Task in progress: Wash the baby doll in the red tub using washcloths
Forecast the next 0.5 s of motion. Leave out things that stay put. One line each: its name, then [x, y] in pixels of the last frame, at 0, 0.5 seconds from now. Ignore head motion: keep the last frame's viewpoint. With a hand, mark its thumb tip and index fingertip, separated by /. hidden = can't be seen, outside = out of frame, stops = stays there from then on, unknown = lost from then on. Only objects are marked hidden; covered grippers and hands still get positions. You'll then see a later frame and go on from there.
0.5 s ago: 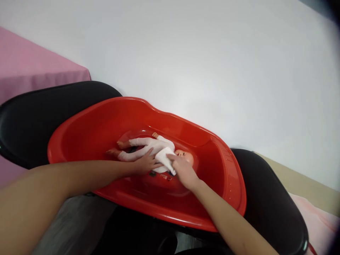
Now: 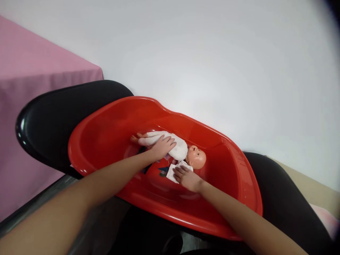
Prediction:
left hand: [170, 148]/[176, 146] [174, 139]/[177, 136]
right hand: [178, 181]/[171, 179] [170, 155]/[161, 153]

